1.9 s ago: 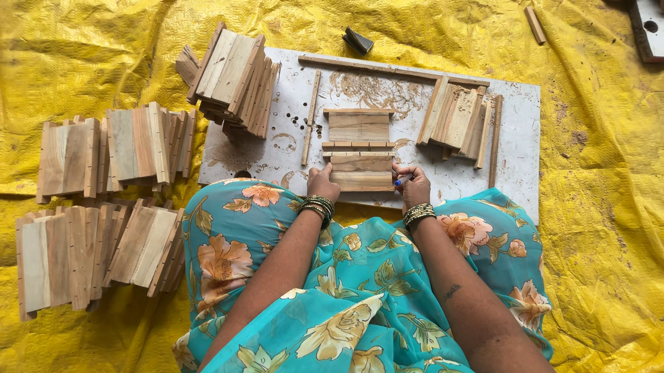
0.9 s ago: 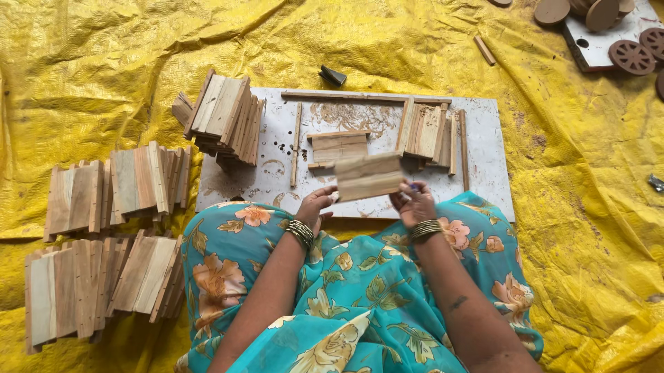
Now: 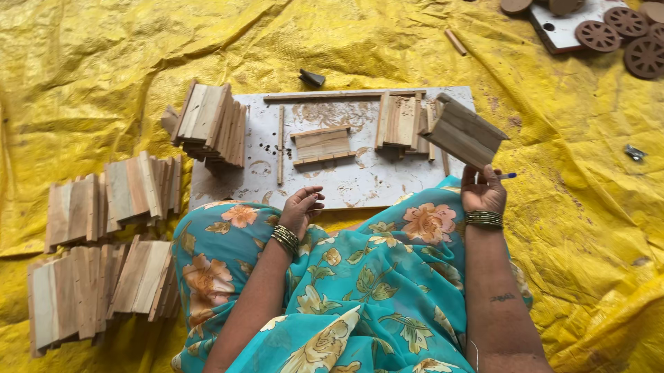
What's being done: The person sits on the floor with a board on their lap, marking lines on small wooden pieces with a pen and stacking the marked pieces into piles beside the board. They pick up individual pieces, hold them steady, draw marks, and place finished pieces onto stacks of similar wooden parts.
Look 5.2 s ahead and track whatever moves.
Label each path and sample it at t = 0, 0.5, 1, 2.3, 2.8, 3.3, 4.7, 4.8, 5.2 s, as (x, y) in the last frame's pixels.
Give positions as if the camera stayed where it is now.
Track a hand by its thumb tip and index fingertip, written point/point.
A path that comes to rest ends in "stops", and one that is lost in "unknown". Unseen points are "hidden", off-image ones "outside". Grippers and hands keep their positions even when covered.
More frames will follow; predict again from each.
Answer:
small slatted wooden panel: (464, 133) (463, 134) (464, 134) (445, 140) (455, 137) (462, 134) (581, 217) (578, 216) (597, 257)
ballpoint pen with blue cap: (502, 177) (501, 176) (501, 178) (487, 177) (493, 177) (500, 178) (611, 273) (615, 270) hidden
left hand: (318, 192)/(323, 185) (319, 194)/(324, 185) (321, 196)/(325, 188) (415, 219)/(407, 217) (382, 229)/(387, 219) (373, 226)/(379, 218) (331, 226)/(339, 221) stops
right hand: (489, 157)/(499, 162) (489, 158)/(498, 162) (487, 160)/(500, 162) (478, 159)/(485, 159) (481, 158)/(487, 157) (490, 159)/(494, 159) (606, 248)/(612, 252) (609, 240)/(615, 244) (590, 207)/(592, 200)

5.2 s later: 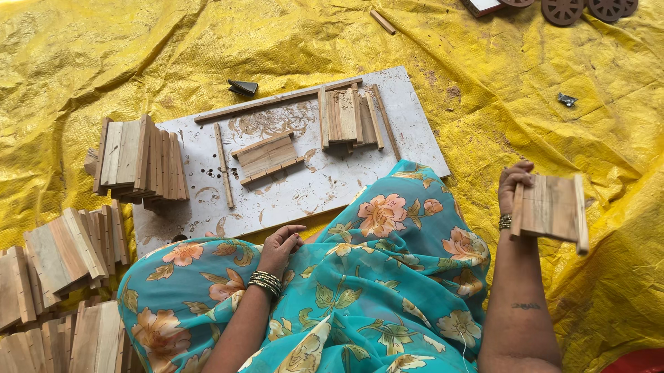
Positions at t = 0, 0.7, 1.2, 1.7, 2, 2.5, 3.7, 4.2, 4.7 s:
small slatted wooden panel: (550, 209) (546, 202) (507, 172) (511, 166) (513, 166) (513, 165) (530, 177) (347, 169) (301, 184)
ballpoint pen with blue cap: hidden hidden (571, 187) (580, 195) (582, 197) (581, 196) (606, 193) (404, 158) (336, 186)
right hand: (535, 163)/(536, 156) (532, 155)/(534, 143) (563, 154)/(566, 151) (578, 164)/(579, 161) (579, 169)/(576, 165) (578, 166)/(574, 162) (599, 162)/(599, 166) (388, 141)/(383, 141) (329, 183)/(337, 173)

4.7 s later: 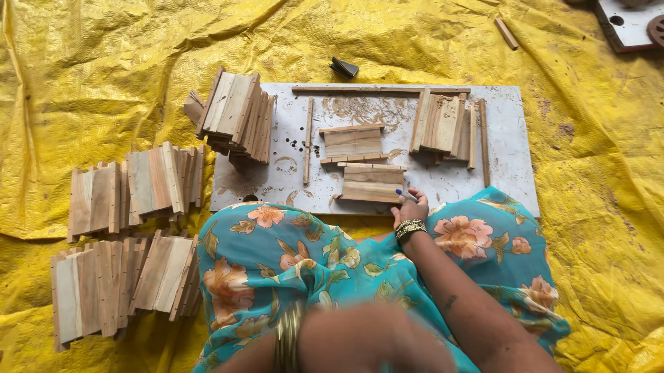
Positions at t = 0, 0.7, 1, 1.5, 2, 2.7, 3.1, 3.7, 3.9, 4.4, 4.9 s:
small slatted wooden panel: (372, 183) (357, 184) (358, 183) (360, 182) (359, 181) (360, 181) (361, 180) (361, 186) stops
ballpoint pen with blue cap: (407, 196) (392, 200) (392, 199) (394, 198) (396, 194) (396, 194) (443, 173) (425, 164) (419, 167) (416, 169) (414, 170)
left hand: outside (341, 217)/(331, 205) (338, 214)/(331, 202) (338, 214)/(334, 202) (340, 211)/(334, 201) (341, 211)/(334, 201) (353, 205)/(343, 185) (379, 210)/(380, 163) stops
right hand: (401, 191)/(411, 183) (389, 188)/(388, 180) (390, 187)/(389, 180) (392, 186)/(391, 180) (395, 184)/(394, 179) (396, 189)/(394, 178) (428, 153)/(423, 159) (401, 158)/(398, 155) (393, 163)/(392, 161) stops

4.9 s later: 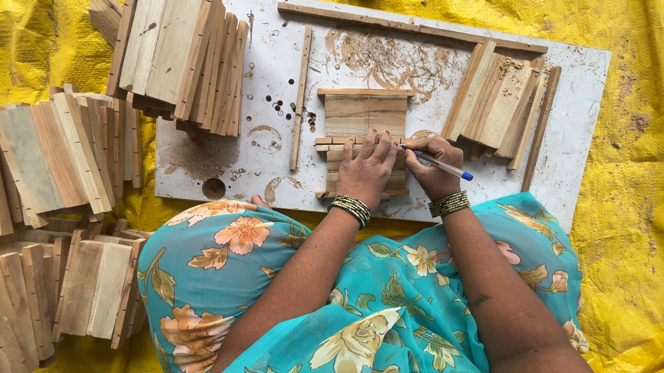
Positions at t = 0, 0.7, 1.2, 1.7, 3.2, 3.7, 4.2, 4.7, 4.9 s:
ballpoint pen with blue cap: (437, 163) (436, 163) (435, 164) (434, 165) (419, 169) stops
left hand: (385, 201)/(396, 145) (384, 202)/(396, 143) (385, 202)/(395, 144) (385, 202)/(396, 144) (370, 165)/(376, 136) stops
right hand: (407, 152)/(409, 145) (408, 152)/(409, 147) (407, 151)/(411, 148) (407, 151)/(410, 147) (390, 148)/(394, 148) stops

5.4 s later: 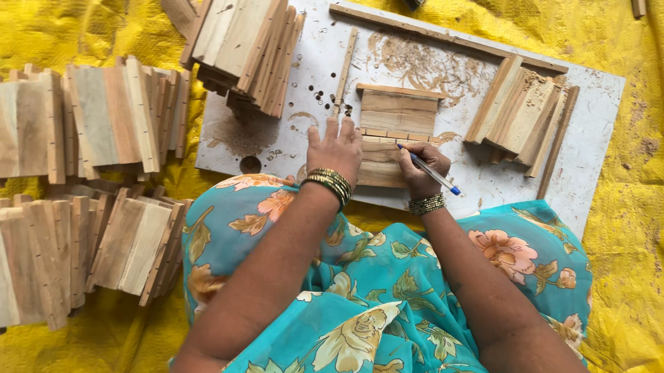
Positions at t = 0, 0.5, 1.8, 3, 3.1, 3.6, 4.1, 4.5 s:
ballpoint pen with blue cap: (428, 170) (424, 165) (422, 169) (419, 168) (419, 168) (419, 171) (433, 169) (409, 163)
left hand: (346, 154)/(354, 129) (372, 145)/(381, 141) (373, 149)/(381, 141) (373, 151)/(381, 143) (373, 148)/(381, 143) (374, 149)/(381, 142) (365, 140)/(374, 133) (361, 142)/(355, 140)
right hand: (404, 150)/(406, 148) (398, 146)/(402, 143) (397, 149)/(399, 147) (396, 148)/(399, 146) (396, 147)/(398, 145) (396, 150)/(399, 150) (404, 147)/(406, 144) (381, 145)/(384, 142)

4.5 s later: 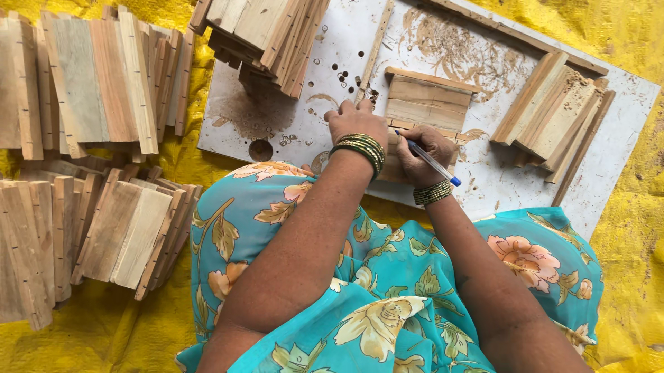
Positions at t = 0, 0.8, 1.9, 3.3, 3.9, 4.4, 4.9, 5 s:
small slatted wooden panel: (407, 161) (406, 161) (404, 161) (403, 160) (406, 155) (403, 168) (397, 179) (384, 161)
ballpoint pen with blue cap: (428, 159) (427, 160) (425, 163) (426, 161) (457, 189) (440, 206) (399, 221) (414, 208)
left hand: (380, 132)/(372, 128) (382, 132)/(376, 127) (385, 138)/(374, 128) (383, 138)/(374, 129) (361, 160)/(360, 153) (359, 169)/(352, 157) (383, 177)/(374, 145) (375, 170)/(369, 136)
right hand: (401, 137)/(404, 134) (397, 137)/(401, 136) (396, 139)/(401, 140) (399, 136)/(401, 134) (445, 169)/(454, 160) (425, 202)/(441, 199) (377, 226)/(391, 225) (396, 217)/(405, 215)

